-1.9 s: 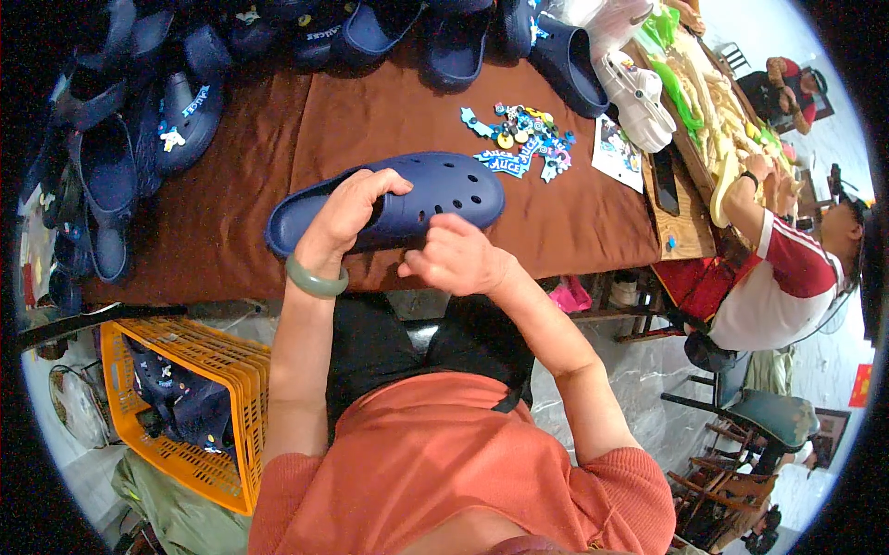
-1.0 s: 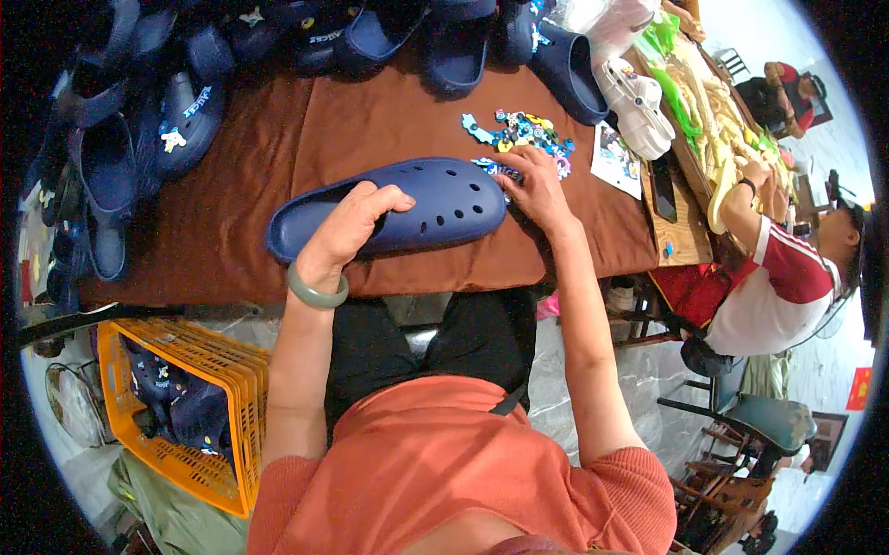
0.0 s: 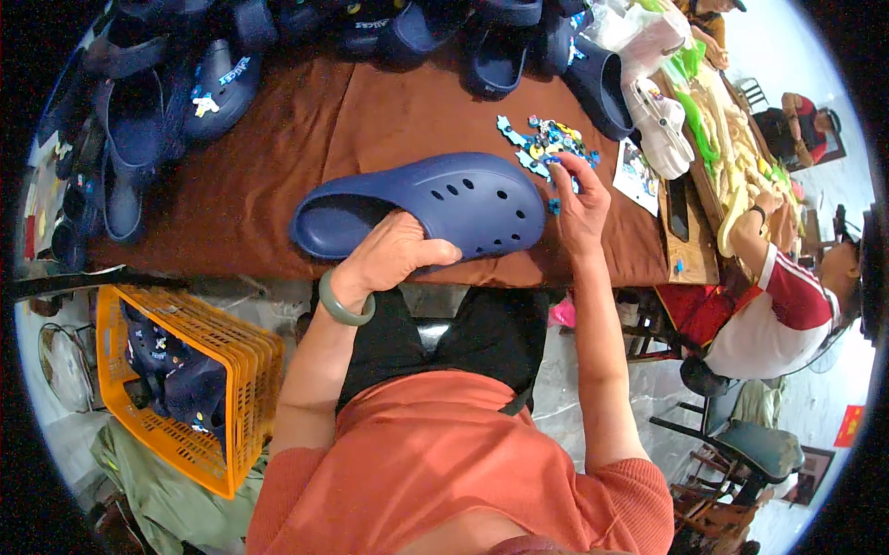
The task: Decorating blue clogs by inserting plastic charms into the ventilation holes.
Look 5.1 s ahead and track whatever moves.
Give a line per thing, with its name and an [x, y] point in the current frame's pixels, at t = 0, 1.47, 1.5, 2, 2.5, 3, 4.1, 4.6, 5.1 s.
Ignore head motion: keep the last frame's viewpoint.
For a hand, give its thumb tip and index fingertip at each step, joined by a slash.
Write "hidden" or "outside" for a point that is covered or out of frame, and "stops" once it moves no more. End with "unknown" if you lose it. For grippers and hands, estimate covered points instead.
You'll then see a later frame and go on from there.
blue Alice banner charm: [551, 166] [455, 177] [455, 177] [458, 179] [460, 192] [456, 193] [454, 158] stops
blue Alice banner charm: hidden hidden hidden hidden hidden hidden [543, 170] [527, 159] [519, 160]
left hand: [454, 255]/[472, 202] [452, 240]/[466, 216] [451, 239]/[465, 216] [450, 239]/[459, 210] [450, 257]/[465, 205] [455, 274]/[465, 194] [420, 196]/[424, 197] [421, 193]/[423, 193] [427, 190]/[431, 194]
right hand: [549, 170]/[553, 157] [483, 188]/[466, 170] [483, 186]/[466, 170] [482, 187]/[460, 173] [478, 196]/[465, 184] [470, 200]/[448, 164] [530, 174]/[542, 162] [532, 167]/[535, 158] [527, 167]/[526, 155]

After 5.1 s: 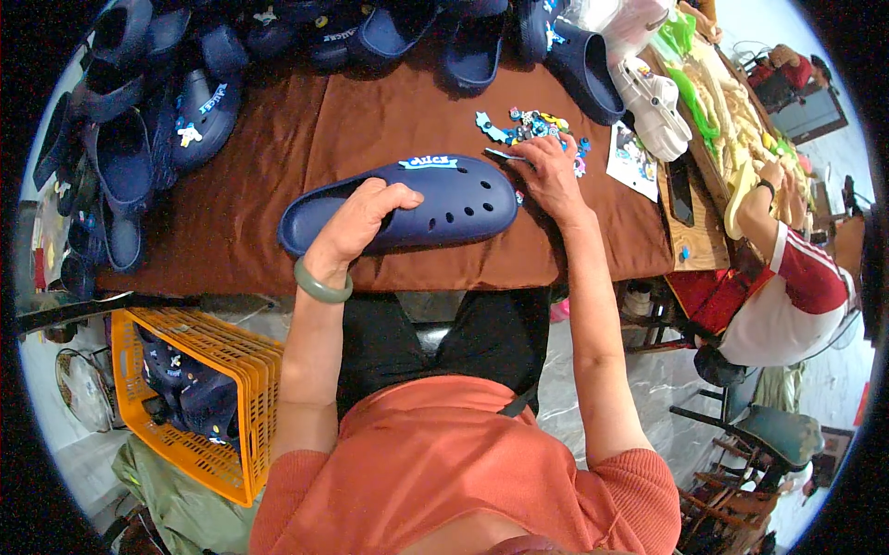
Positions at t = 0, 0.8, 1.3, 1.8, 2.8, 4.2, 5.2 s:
blue Alice banner charm: [506, 155] [498, 177] [481, 176] [480, 173] [487, 186] [468, 168] [483, 183]
round yellow charm: hidden hidden hidden hidden [529, 163] [483, 204] [473, 212]
right hand: [515, 163]/[512, 150] [516, 190]/[507, 174] [510, 201]/[493, 184] [493, 203]/[489, 189] [529, 170]/[530, 158] [483, 208]/[489, 188] [470, 223]/[484, 208]

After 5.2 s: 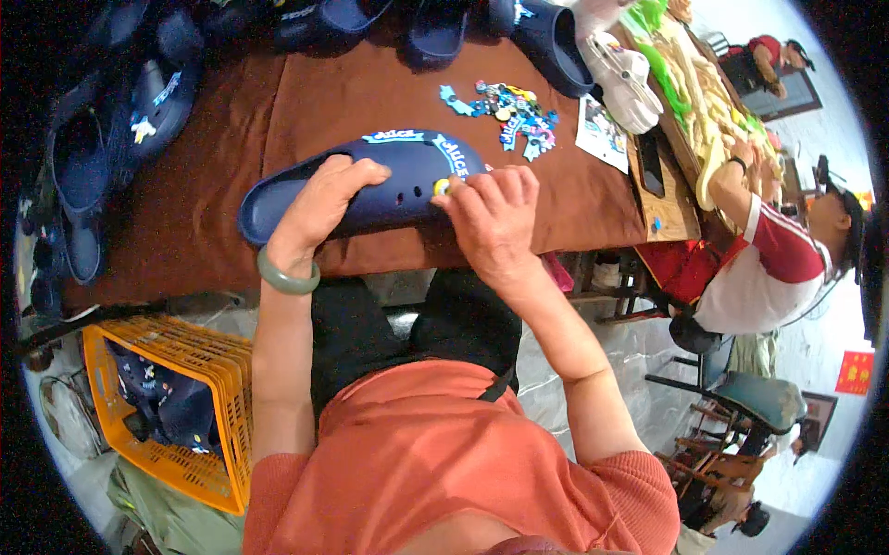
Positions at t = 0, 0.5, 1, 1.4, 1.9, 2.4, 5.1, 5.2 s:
navy blue clog: [368, 186] [372, 184] [370, 184] [359, 186] [355, 189] [369, 184] [371, 170] [378, 169]
blue Alice banner charm: [453, 157] [453, 158] [459, 156] [456, 154] [451, 159] [455, 157] [452, 130] [459, 131]
round yellow charm: [443, 187] [444, 189] [452, 188] [449, 187] [445, 185] [448, 185] [452, 156] [459, 157]
blue flower charm: [513, 177] [513, 177] [523, 180] [430, 193] [406, 195] [408, 194] [413, 170] [420, 170]
left hand: [372, 178]/[384, 176] [368, 169]/[376, 176] [372, 175]/[392, 175] [381, 168]/[389, 180] [381, 179]/[391, 169] [398, 185]/[393, 193] [420, 182]/[401, 165] [422, 182]/[404, 164]
right hand: [440, 200]/[455, 183] [528, 176]/[531, 169] [511, 185]/[527, 169] [438, 206]/[447, 191] [426, 228]/[414, 200] [417, 246]/[413, 198] outside [644, 513]/[674, 500]

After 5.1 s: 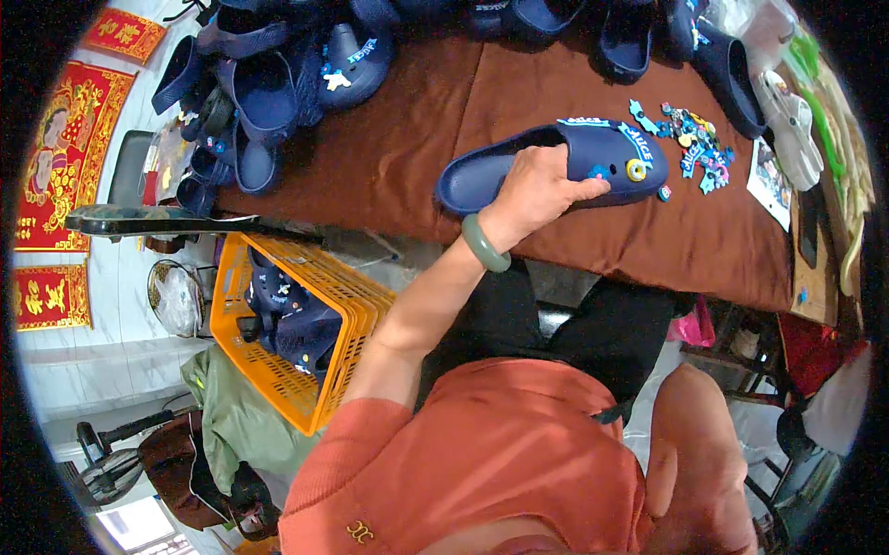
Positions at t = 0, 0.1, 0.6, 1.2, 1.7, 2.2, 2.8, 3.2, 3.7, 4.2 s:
navy blue clog: [560, 164] [567, 165] [553, 165] [587, 142] [574, 150] [550, 172] [483, 110] outside outside outside
blue Alice banner charm: [583, 122] [590, 123] [587, 126] [585, 122] [583, 119] [578, 128] [516, 29] hidden hidden hidden
blue Alice banner charm: [638, 144] [644, 147] [640, 149] [637, 146] [635, 144] [629, 149] [583, 32] hidden hidden hidden
round yellow charm: [635, 169] [641, 172] [636, 175] [642, 169] [633, 164] [626, 174] [580, 55] hidden hidden hidden
blue flower charm: [599, 172] [605, 174] [597, 183] [601, 176] [603, 170] [591, 182] [514, 73] hidden hidden hidden
left hand: [603, 186]/[588, 167] [605, 187]/[590, 166] [604, 205]/[600, 163] [615, 186]/[596, 166] [616, 192]/[587, 166] [470, 166]/[458, 138] [364, 147]/[378, 111] outside outside outside

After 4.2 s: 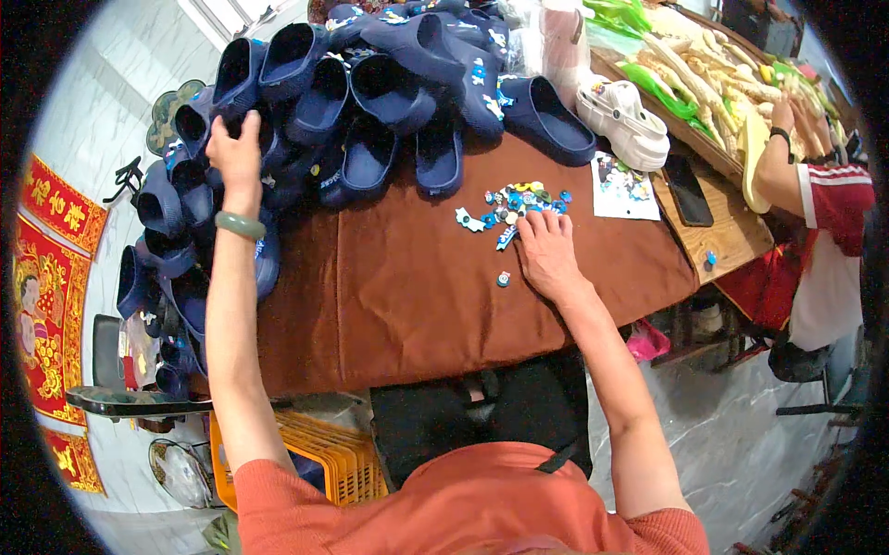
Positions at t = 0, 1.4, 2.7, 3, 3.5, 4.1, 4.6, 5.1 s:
navy blue clog: [264, 133] [373, 139] [399, 281] [406, 279] [406, 274] [416, 264] [427, 255] [425, 265]
yellow smiley charm: hidden [413, 65] [436, 255] [440, 253] [440, 253] [448, 244] [460, 233] [457, 242]
white heart charm: hidden [409, 93] [423, 277] [431, 272] [434, 269] [444, 258] [458, 244] [454, 254]
blue Alice banner charm: hidden [403, 44] [437, 235] [437, 234] [437, 234] [441, 230] hidden hidden
left hand: [255, 113]/[223, 114] [347, 268]/[339, 257] [409, 265]/[425, 256] [428, 258]/[439, 258] [429, 257]/[441, 261] [444, 245]/[457, 245] [456, 232]/[469, 226] [454, 242]/[470, 239]
right hand: [524, 243]/[520, 221] [519, 243]/[519, 223] [518, 208]/[501, 196] [511, 205]/[505, 195] [513, 195]/[510, 181] [516, 199]/[510, 187] [524, 178]/[524, 163] [536, 187]/[527, 165]

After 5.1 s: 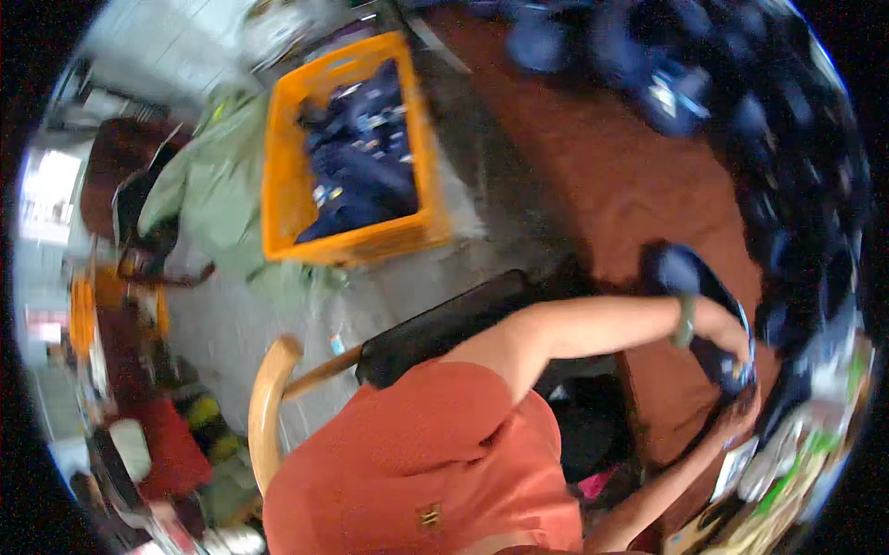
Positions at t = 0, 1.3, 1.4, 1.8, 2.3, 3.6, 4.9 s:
white heart charm: [726, 366] [703, 366] [708, 357] [712, 347] [702, 327] hidden hidden
blue Alice banner charm: hidden [747, 358] [748, 351] [743, 342] [737, 332] [742, 349] hidden
left hand: [739, 372]/[736, 379] [715, 354]/[702, 356] [722, 342]/[710, 348] [727, 329]/[715, 337] [724, 299]/[713, 312] [730, 318]/[720, 325] [720, 332]/[706, 340]
right hand: [744, 390]/[758, 379] [701, 370]/[741, 341] [706, 363]/[737, 336] [735, 337]/[738, 324] [719, 359]/[727, 356] [745, 373]/[749, 367] [741, 355]/[730, 354]

